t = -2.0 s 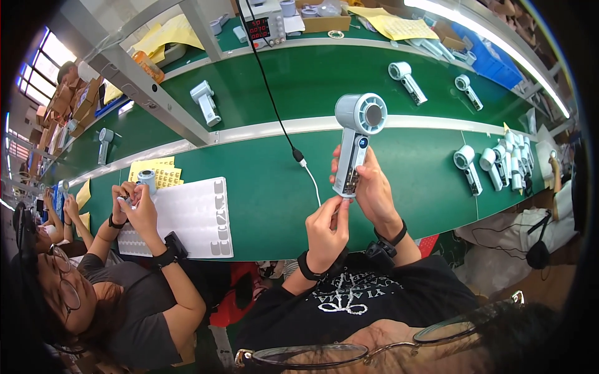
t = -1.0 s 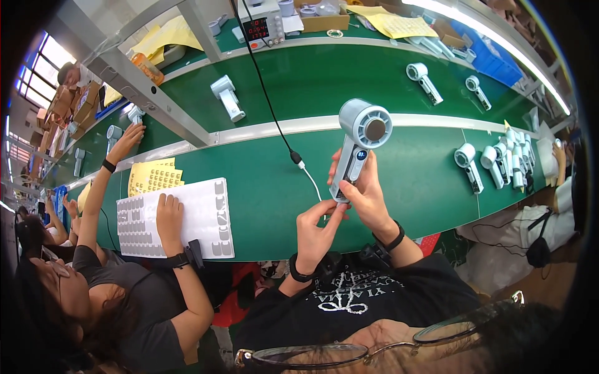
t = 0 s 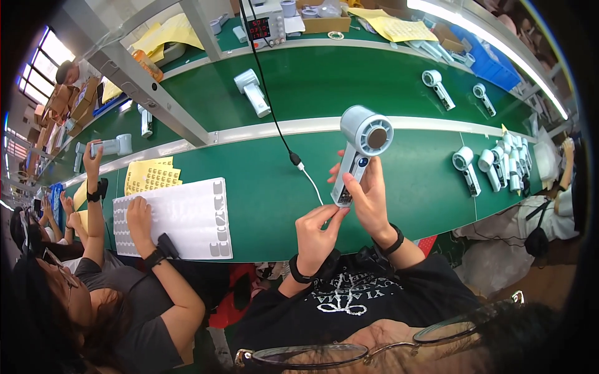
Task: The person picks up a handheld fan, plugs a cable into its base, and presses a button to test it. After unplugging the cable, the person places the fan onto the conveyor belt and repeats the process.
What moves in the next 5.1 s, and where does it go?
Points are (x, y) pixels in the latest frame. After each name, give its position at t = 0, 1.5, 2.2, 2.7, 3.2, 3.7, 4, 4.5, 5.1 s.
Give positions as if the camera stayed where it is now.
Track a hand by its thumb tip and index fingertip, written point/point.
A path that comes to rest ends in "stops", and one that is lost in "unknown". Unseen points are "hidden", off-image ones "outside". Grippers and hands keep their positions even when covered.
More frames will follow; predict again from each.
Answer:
light blue handheld fan: (358, 151) (301, 92) (362, 147) (364, 148) (372, 145) (357, 147) (347, 143) (384, 86) (364, 67)
light blue handheld fan: (358, 151) (461, 91) stops
left hand: (344, 210)/(340, 209) (328, 208)/(326, 206) (355, 203)/(353, 199) (343, 205)/(344, 207) (341, 210)/(342, 211) (337, 211)/(334, 208) (340, 213)/(336, 208) (344, 223)/(343, 219) (324, 213)/(325, 212)
right hand: (347, 174)/(354, 145) (318, 124)/(322, 93) (361, 163)/(350, 138) (339, 181)/(357, 145) (340, 187)/(363, 147) (334, 188)/(358, 148) (335, 184)/(355, 149) (373, 110)/(393, 92) (245, 88)/(268, 74)

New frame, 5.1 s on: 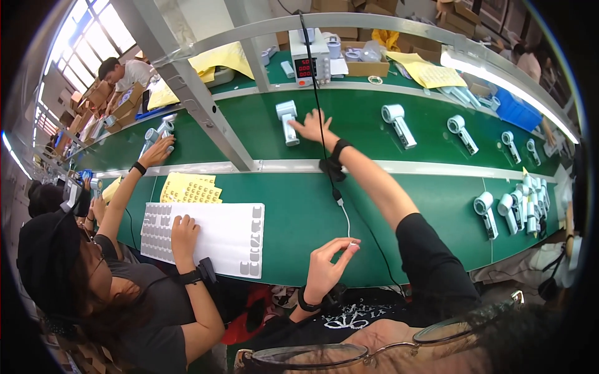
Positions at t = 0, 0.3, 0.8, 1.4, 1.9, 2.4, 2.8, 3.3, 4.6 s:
light blue handheld fan: (287, 122) (287, 124) (402, 152) (401, 190) (387, 194) (390, 193) (393, 194) (399, 200) (441, 107)
white charging cable: (347, 220) (335, 221) (338, 223) (346, 226) (341, 227) (341, 226) (341, 225) (341, 225) (351, 223)
left hand: (354, 246)/(354, 245) (344, 243)/(346, 244) (362, 243)/(363, 244) (380, 249)/(381, 246) (370, 247)/(369, 244) (365, 249)/(366, 249) (369, 251)/(366, 248) (371, 252)/(369, 246) (363, 250)/(359, 248)
right hand: (289, 123)/(310, 111) (301, 141)/(304, 121) (391, 176)/(397, 151) (401, 210)/(388, 191) (377, 216)/(377, 196) (367, 228)/(386, 198) (369, 226)/(391, 195) (370, 229)/(391, 200) (413, 124)/(424, 116)

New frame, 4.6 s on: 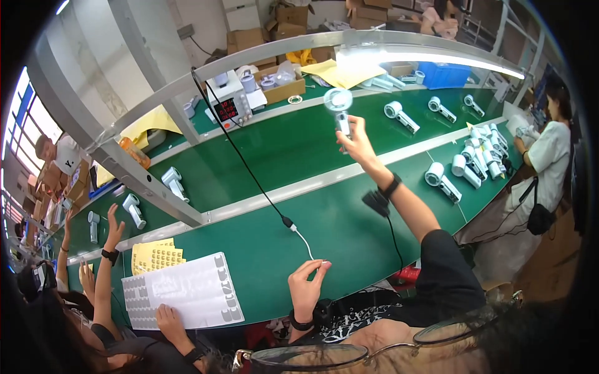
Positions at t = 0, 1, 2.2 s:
light blue handheld fan: (341, 111) (340, 131) (340, 131)
light blue handheld fan: (174, 183) (174, 183) (306, 199)
white charging cable: (307, 245) (307, 250) (292, 254)
left hand: (328, 265)/(324, 264) (302, 266)/(305, 263) (331, 261)/(337, 258)
right hand: (337, 132)/(346, 120) (278, 161)/(282, 143) (328, 212)/(318, 186)

